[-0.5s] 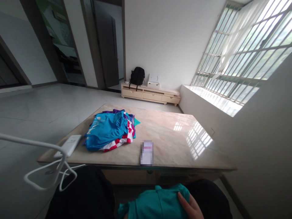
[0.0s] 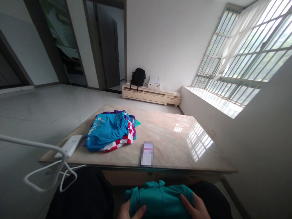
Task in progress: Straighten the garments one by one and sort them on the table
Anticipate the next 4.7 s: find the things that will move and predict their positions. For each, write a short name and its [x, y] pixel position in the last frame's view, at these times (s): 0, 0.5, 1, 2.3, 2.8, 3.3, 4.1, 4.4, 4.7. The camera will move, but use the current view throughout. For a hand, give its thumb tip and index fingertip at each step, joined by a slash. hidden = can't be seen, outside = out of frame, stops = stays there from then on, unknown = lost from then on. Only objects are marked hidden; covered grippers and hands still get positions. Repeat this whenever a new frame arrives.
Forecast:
teal patterned shirt: [161, 201] [169, 199] [188, 147] [183, 141] stops
blue shirt: [107, 129] [107, 129] [107, 129] [105, 129] [161, 204] [149, 196] [151, 192] [155, 188] [156, 186]
right hand: [181, 195]/[177, 194] [192, 202]/[186, 182] [199, 127]/[201, 123] [166, 142]/[165, 141] unknown

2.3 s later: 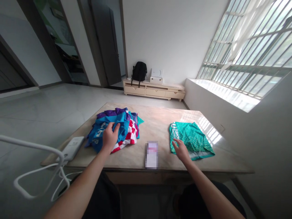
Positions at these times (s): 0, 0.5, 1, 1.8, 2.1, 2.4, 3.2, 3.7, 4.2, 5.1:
blue shirt: [105, 131] outside [156, 208] [158, 201] [162, 196] [163, 193] [162, 192] [157, 202] [163, 196] [164, 199]
left hand: [120, 126]/[119, 127] outside [154, 190]/[156, 198] [159, 194]/[155, 199] [152, 204]/[156, 198] [142, 191]/[149, 190] [154, 185]/[157, 189] [161, 199]/[162, 198] [155, 197]/[154, 204] [137, 203]/[145, 200]

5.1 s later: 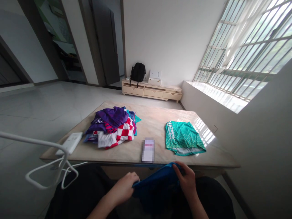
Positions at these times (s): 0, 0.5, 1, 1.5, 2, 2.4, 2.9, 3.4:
blue shirt: [157, 187] [156, 183] [153, 184] [146, 192] [147, 194] [145, 194] [145, 190] [154, 190]
left hand: [133, 191]/[140, 189] [134, 182]/[137, 175] [139, 171]/[137, 175] [146, 171]/[145, 177] [147, 173]/[148, 178] [147, 174]/[147, 180] [146, 171]/[147, 174] [149, 185]/[152, 183]
right hand: [174, 166]/[173, 164] [178, 166]/[178, 165] [173, 167]/[173, 170] [153, 178]/[157, 180] [151, 178]/[153, 181] [146, 185]/[144, 183] [142, 210]/[142, 178] [157, 192]/[155, 179]

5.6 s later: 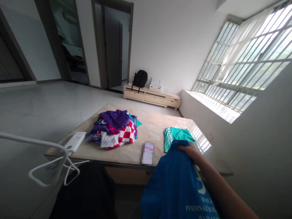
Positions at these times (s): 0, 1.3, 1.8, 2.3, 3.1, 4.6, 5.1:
blue shirt: [178, 186] hidden [163, 194] [189, 183] [184, 137] stops
purple shirt: [113, 121] [113, 121] [113, 121] [113, 121] [116, 119] [154, 190] [153, 194]

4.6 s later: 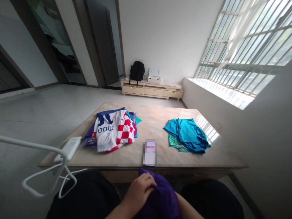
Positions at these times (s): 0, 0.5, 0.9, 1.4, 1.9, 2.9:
purple shirt: [157, 198] [157, 203] [154, 202] [156, 203] [156, 204] [158, 196]
left hand: [153, 192]/[158, 189] [157, 187]/[157, 193] [155, 181]/[155, 188] [152, 188]/[154, 188] [153, 187]/[156, 187] [155, 194]/[156, 193]

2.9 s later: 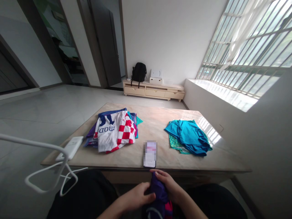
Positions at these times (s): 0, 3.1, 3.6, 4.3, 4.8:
purple shirt: [158, 198] [157, 209] [153, 205] [167, 202] [170, 194]
left hand: [156, 196]/[157, 195] [151, 186]/[149, 198] [150, 188]/[154, 184] [156, 200]/[153, 204] [148, 208]/[157, 201]

